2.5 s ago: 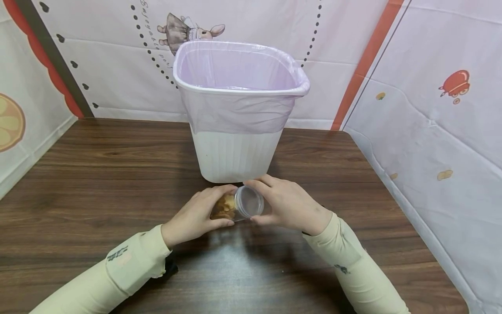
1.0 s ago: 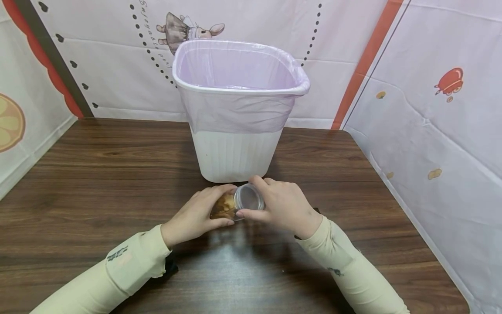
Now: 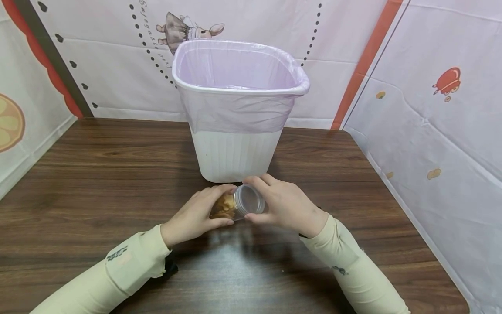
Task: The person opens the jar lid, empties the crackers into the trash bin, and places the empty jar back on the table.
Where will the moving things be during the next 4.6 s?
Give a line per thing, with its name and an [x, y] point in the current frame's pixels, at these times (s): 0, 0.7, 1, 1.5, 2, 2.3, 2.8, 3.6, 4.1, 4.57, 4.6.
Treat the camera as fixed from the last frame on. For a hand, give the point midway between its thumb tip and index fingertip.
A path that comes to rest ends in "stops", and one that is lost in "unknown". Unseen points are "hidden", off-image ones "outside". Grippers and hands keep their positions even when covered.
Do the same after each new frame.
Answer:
clear round jar lid: [251, 200] [251, 200] [251, 200] [252, 198] [256, 197] [261, 195] [268, 190] [271, 190] [274, 186] [277, 184] [278, 183]
right hand: [243, 201] [243, 202] [243, 202] [245, 199] [248, 198] [252, 195] [260, 189] [265, 190] [269, 187] [273, 183] [273, 183]

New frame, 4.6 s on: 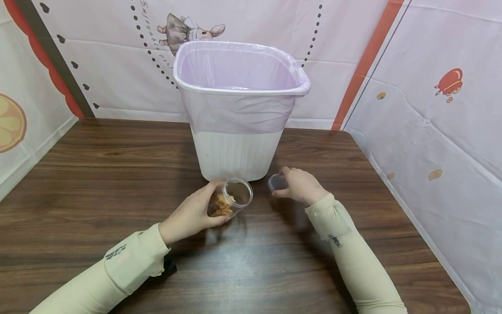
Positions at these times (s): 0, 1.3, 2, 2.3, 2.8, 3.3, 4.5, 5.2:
clear round jar lid: [278, 183] [289, 179] [290, 180] stops
right hand: [274, 183] [286, 180] [287, 181] [287, 182] [287, 182] [287, 182] [284, 180] [288, 170]

